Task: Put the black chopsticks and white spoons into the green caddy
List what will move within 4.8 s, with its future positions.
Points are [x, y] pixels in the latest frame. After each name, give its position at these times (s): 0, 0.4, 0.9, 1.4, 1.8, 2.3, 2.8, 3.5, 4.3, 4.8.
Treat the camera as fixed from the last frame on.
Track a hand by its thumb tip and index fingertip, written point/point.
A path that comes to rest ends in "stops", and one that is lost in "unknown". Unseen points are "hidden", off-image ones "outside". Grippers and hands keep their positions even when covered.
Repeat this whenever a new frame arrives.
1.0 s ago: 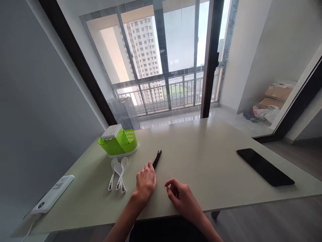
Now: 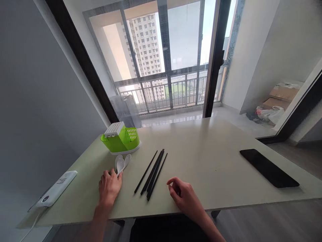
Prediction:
green utensil caddy: [121, 140] [121, 140] [121, 140] [121, 140] [121, 140] [121, 140] [136, 139] [172, 135] stops
white soup spoon: [120, 165] [128, 164] [167, 161] [175, 162] [183, 162] [178, 168] stops
white soup spoon: [126, 162] [134, 160] [174, 158] [181, 160] [176, 162] [172, 176] stops
white soup spoon: [118, 161] [127, 159] [167, 154] [174, 156] [175, 157] [172, 167] stops
left hand: [119, 172]/[114, 172] [125, 173]/[124, 172] [160, 169]/[162, 162] [170, 178]/[171, 168] [173, 175]/[173, 168] [138, 139]/[134, 132] [133, 126]/[134, 126] [173, 128]/[173, 123] [156, 142]/[157, 134] [145, 180]/[143, 170]
right hand: [170, 186]/[168, 188] [170, 187]/[168, 189] [172, 184]/[169, 185] [176, 182]/[177, 165] [178, 181]/[176, 166] [184, 180]/[182, 169] [181, 180]/[180, 173] [179, 182]/[177, 177] stops

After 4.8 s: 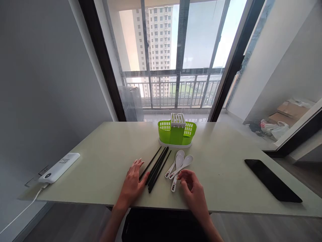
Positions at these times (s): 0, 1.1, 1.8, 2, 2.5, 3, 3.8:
pair of black chopsticks: [149, 165] [147, 167] [142, 165] [141, 163] [157, 151] [145, 158] [152, 124]
left hand: [147, 171]/[146, 162] [141, 175]/[139, 169] [141, 174]/[139, 176] [138, 174]/[140, 177] [149, 174]/[152, 175] [146, 172]/[146, 170] [147, 175]/[147, 171]
right hand: [183, 179]/[181, 174] [182, 179]/[181, 174] [182, 179]/[181, 174] [182, 179]/[181, 174] [156, 152]/[156, 158] [144, 160]/[148, 165] [159, 109]/[166, 115]

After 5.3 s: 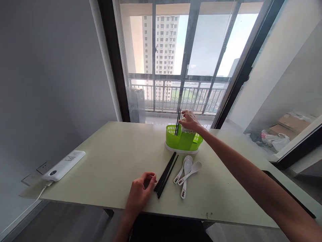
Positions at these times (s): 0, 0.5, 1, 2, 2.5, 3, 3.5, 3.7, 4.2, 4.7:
pair of black chopsticks: [165, 172] [165, 172] [163, 169] [173, 162] [161, 164] [164, 166] [180, 117] [180, 109] [175, 124] [179, 123]
left hand: [156, 177]/[156, 177] [159, 181]/[158, 179] [155, 175]/[152, 174] [154, 175]/[155, 180] [159, 179]/[161, 179] [160, 183]/[160, 182] [161, 182]/[159, 174] [160, 181]/[158, 175] [159, 182]/[159, 178] [164, 187]/[160, 182]
right hand: [179, 121]/[181, 114] [184, 129]/[184, 123] [207, 171]/[208, 168] [176, 159]/[173, 156] [158, 158]/[158, 163] [162, 153]/[166, 157] [186, 97]/[192, 106] [183, 92]/[188, 99] [174, 112]/[176, 115] [180, 117]/[180, 119]

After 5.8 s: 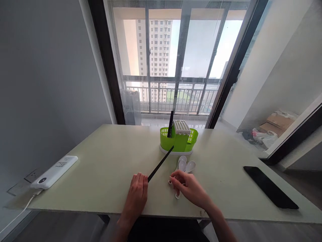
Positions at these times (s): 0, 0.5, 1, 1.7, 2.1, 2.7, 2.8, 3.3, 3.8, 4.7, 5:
pair of black chopsticks: [157, 167] [165, 166] [165, 148] [166, 123] [166, 125] [168, 121] stops
white soup spoon: [189, 168] [189, 168] [189, 168] [189, 168] [189, 168] [189, 168] [189, 168] [185, 172] [189, 158] [170, 134] [170, 135]
left hand: [147, 179]/[150, 186] [157, 186]/[156, 190] [160, 191]/[158, 184] [158, 190]/[157, 186] [157, 189]/[157, 187] [157, 187]/[157, 187] stops
right hand: [171, 177]/[171, 181] [168, 152]/[169, 161] [168, 137]/[173, 145] [165, 115]/[167, 120] [165, 119]/[167, 121] [167, 134]/[167, 134] [174, 151]/[176, 152] [191, 163]/[193, 165] [199, 148]/[199, 151] [174, 135]/[170, 137] [174, 136]/[171, 137]

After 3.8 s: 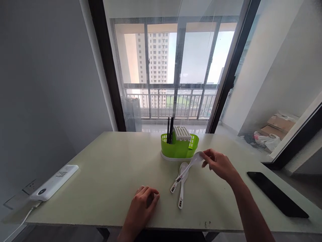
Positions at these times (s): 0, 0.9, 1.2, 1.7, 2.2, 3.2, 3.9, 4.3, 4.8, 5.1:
white soup spoon: [191, 165] [171, 141] stops
white soup spoon: [182, 186] [182, 186] [182, 186] [182, 186] [174, 164] [165, 138] stops
white soup spoon: [179, 177] [179, 177] [179, 177] [179, 177] [179, 177] [179, 177] [179, 177] [179, 177] [174, 182] [169, 167]
right hand: [200, 154]/[201, 158] [175, 141]/[171, 143] [175, 142]/[172, 144] [186, 160]/[187, 159] unknown

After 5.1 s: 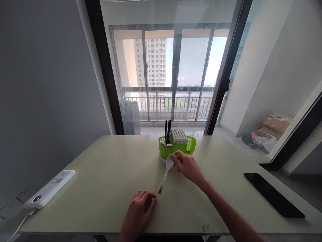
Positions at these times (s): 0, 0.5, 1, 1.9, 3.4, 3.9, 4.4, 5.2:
green utensil caddy: [177, 148] [177, 148] [177, 148] [176, 148] [206, 143] stops
white soup spoon: [167, 171] [170, 129] [160, 134] [194, 131] stops
right hand: [172, 156]/[172, 160] [173, 120]/[176, 121] [159, 139]/[160, 134] [166, 132]/[166, 133] [203, 128]/[200, 129] [174, 164]/[170, 161] [177, 166]/[172, 163] [177, 166]/[172, 164]

